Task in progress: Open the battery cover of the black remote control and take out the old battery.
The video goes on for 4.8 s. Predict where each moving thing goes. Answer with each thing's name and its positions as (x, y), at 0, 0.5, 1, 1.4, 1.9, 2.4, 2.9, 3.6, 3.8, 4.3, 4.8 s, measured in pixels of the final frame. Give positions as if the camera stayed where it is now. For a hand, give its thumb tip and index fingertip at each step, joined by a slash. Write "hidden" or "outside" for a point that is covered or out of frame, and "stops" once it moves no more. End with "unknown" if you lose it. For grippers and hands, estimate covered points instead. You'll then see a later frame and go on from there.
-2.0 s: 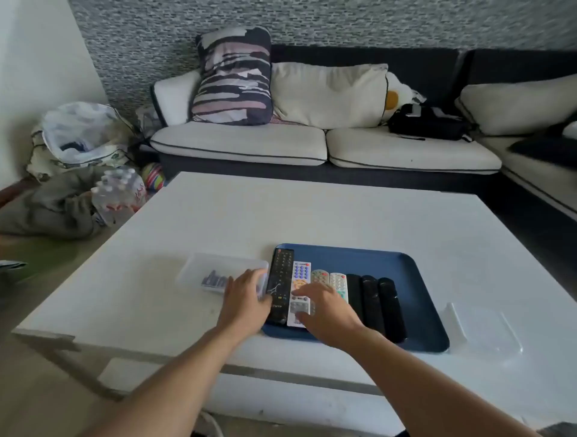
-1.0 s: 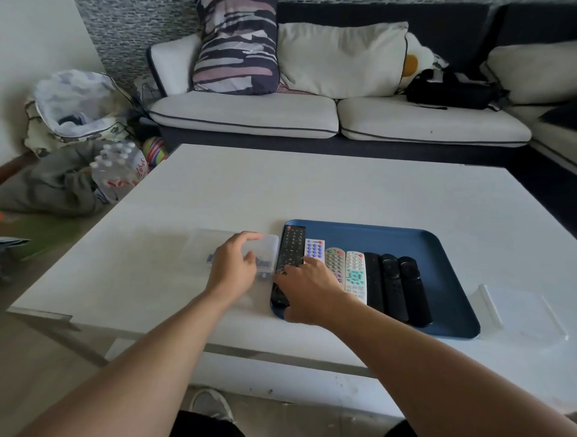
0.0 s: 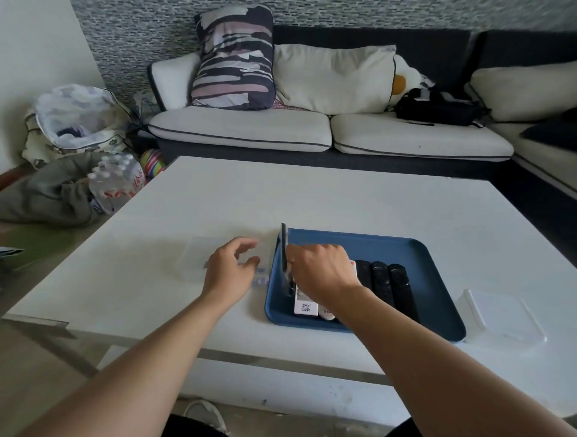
black remote control in plastic wrap: (285, 259) (293, 252) (283, 226) (292, 233) (290, 236) (298, 242) (278, 232) (294, 232) (305, 232) (311, 240) (316, 241)
black battery cover: hidden hidden (290, 252) (290, 260) (288, 263) (292, 268) (314, 329) (331, 343) stops
black and gold battery: hidden hidden hidden hidden hidden hidden (274, 258) (290, 259) (300, 261) (305, 270) (307, 269)
black and gold battery: hidden hidden hidden hidden hidden hidden (279, 256) (295, 259) (307, 258) (310, 270) (315, 265)
left hand: (256, 258)/(258, 244) (282, 253)/(287, 260) (281, 242)/(294, 242) (277, 235)/(298, 244) (275, 239)/(294, 246) (280, 244)/(295, 256) (264, 234)/(279, 244) (282, 236)/(297, 243) (292, 237)/(310, 244) (298, 244)/(316, 250) (303, 243)/(324, 249)
right hand: (309, 265)/(300, 266) (305, 249)/(303, 251) (296, 253)/(290, 247) (294, 251)/(290, 238) (293, 249)/(291, 237) (287, 267)/(300, 252) (322, 328)/(326, 319) (328, 286)/(328, 287) (315, 277)/(311, 261) (308, 281)/(308, 261) (308, 277)/(305, 275)

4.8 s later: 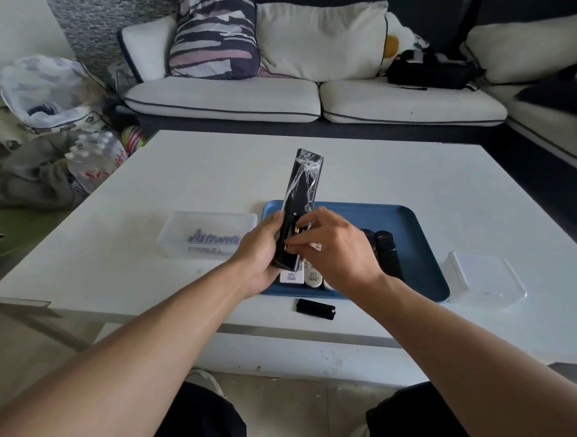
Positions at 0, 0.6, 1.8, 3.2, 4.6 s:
black remote control in plastic wrap: (298, 209) (298, 217) (289, 216) (283, 211) (284, 221)
black and gold battery: (289, 237) hidden (284, 238) (324, 247) hidden
black and gold battery: (297, 232) hidden (291, 234) (290, 238) (283, 248)
left hand: (285, 211)/(306, 216) (286, 222)/(301, 226) (275, 218)/(296, 225) (273, 212)/(284, 211) (272, 213)/(287, 215)
right hand: (290, 245)/(286, 243) (291, 253)/(287, 251) (288, 242)/(293, 256) (315, 230)/(299, 226) (301, 233)/(291, 231)

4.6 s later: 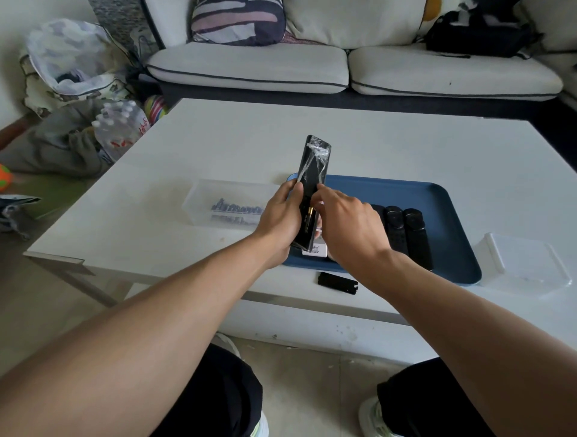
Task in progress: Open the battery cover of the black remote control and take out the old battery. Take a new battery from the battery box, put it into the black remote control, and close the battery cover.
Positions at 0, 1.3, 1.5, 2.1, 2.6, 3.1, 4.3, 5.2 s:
black remote control in plastic wrap: (311, 192) (300, 209) (297, 202) (295, 208) (295, 223) stops
left hand: (299, 183)/(314, 186) (298, 205)/(309, 211) (295, 200)/(306, 206) (287, 205)/(297, 214) (278, 200)/(277, 219) (283, 187)/(281, 211) (447, 260)/(439, 214) (504, 283)/(502, 208)
right hand: (328, 204)/(318, 202) (331, 198)/(327, 197) (317, 203)/(313, 204) (297, 226)/(302, 216) (298, 249)/(301, 236) (285, 255)/(295, 240) (542, 239)/(519, 229) (536, 270)/(538, 254)

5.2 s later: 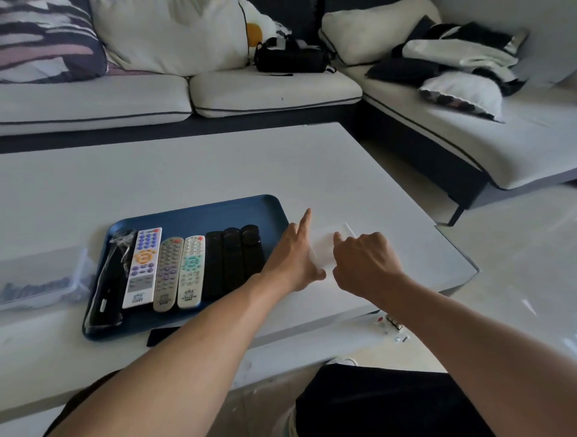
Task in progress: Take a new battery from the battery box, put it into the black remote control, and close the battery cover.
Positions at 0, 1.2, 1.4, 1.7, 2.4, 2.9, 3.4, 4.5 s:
clear plastic box of batteries: (41, 279) (41, 279) (41, 279) (41, 279) (58, 281) (51, 283) (53, 282) (60, 279)
small clear plastic box: (332, 248) (318, 235) (320, 235) (307, 229) stops
left hand: (325, 272)/(306, 207) (325, 269)/(290, 206) (334, 274)/(289, 206) (304, 266)/(266, 193) outside outside outside outside
right hand: (340, 253)/(340, 238) (318, 255)/(309, 248) (315, 256)/(309, 245) (324, 221)/(305, 223) (66, 287)/(47, 265) (44, 290)/(40, 290) (2, 249)/(4, 220) (11, 273)/(0, 272)

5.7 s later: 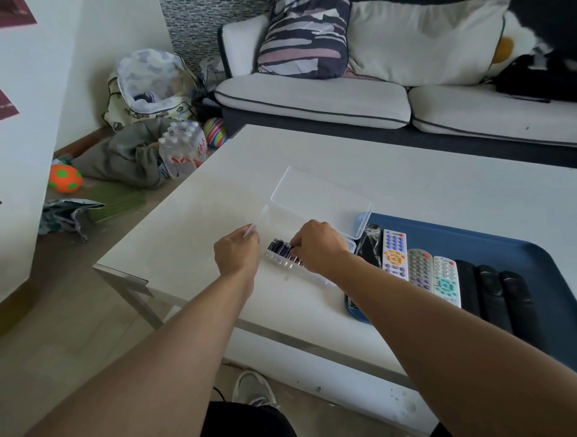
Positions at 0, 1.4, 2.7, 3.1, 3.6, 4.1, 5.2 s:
black remote control in plastic wrap: (369, 252) (369, 252) (369, 252) (369, 252) (369, 252) (367, 261) (373, 205)
clear plastic box of batteries: (298, 243) (299, 253) (298, 254) (289, 247) (305, 254) (352, 249) (352, 249)
blue battery: hidden hidden hidden (321, 217) hidden hidden (473, 266)
blue battery: hidden hidden hidden (329, 216) hidden hidden (479, 271)
left hand: (254, 232)/(255, 236) (253, 233)/(256, 229) (242, 232)/(243, 230) (227, 230)/(228, 225) (234, 242)/(235, 237) (297, 218)/(296, 209) (380, 208)/(385, 212)
right hand: (299, 253)/(296, 254) (311, 276)/(297, 279) (280, 263)/(281, 265) (322, 219)/(315, 209) (374, 288)/(374, 284) (379, 304)/(373, 291) (448, 248)/(449, 254)

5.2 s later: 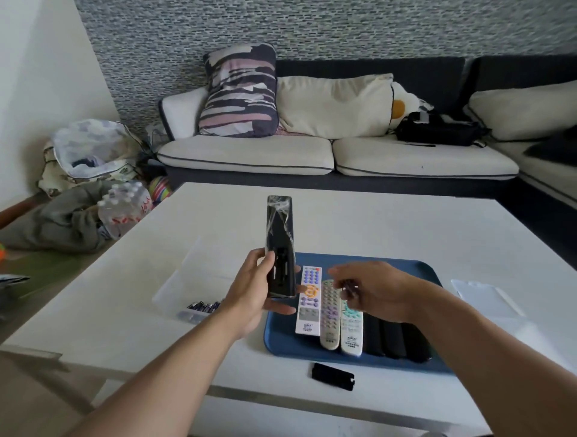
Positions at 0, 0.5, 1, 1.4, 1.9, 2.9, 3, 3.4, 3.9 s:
black remote control in plastic wrap: (280, 247) (289, 246) (290, 245) (290, 250) (278, 242) (291, 248) (293, 248) (297, 260) (285, 256)
blue battery: (350, 289) (336, 272) (334, 267) (322, 250) (302, 266) (304, 275) (304, 276) (303, 285) (282, 275)
blue battery: (354, 293) (344, 277) (342, 272) (337, 269) (337, 267) (338, 265) (338, 268) (332, 282) (325, 266)
left hand: (274, 250)/(282, 253) (282, 254)/(286, 249) (284, 251)/(288, 250) (292, 257)/(292, 259) (291, 252)/(291, 254) (301, 264)/(304, 253) (304, 266)/(306, 253) (304, 274)/(308, 263) (287, 251)/(294, 256)
right hand: (330, 276)/(332, 282) (331, 262)/(320, 262) (333, 267)/(322, 254) (322, 248)/(313, 253) (307, 265)/(312, 265) (303, 283)/(325, 271) (304, 286)/(325, 275) (301, 296)/(323, 295) (318, 269)/(320, 266)

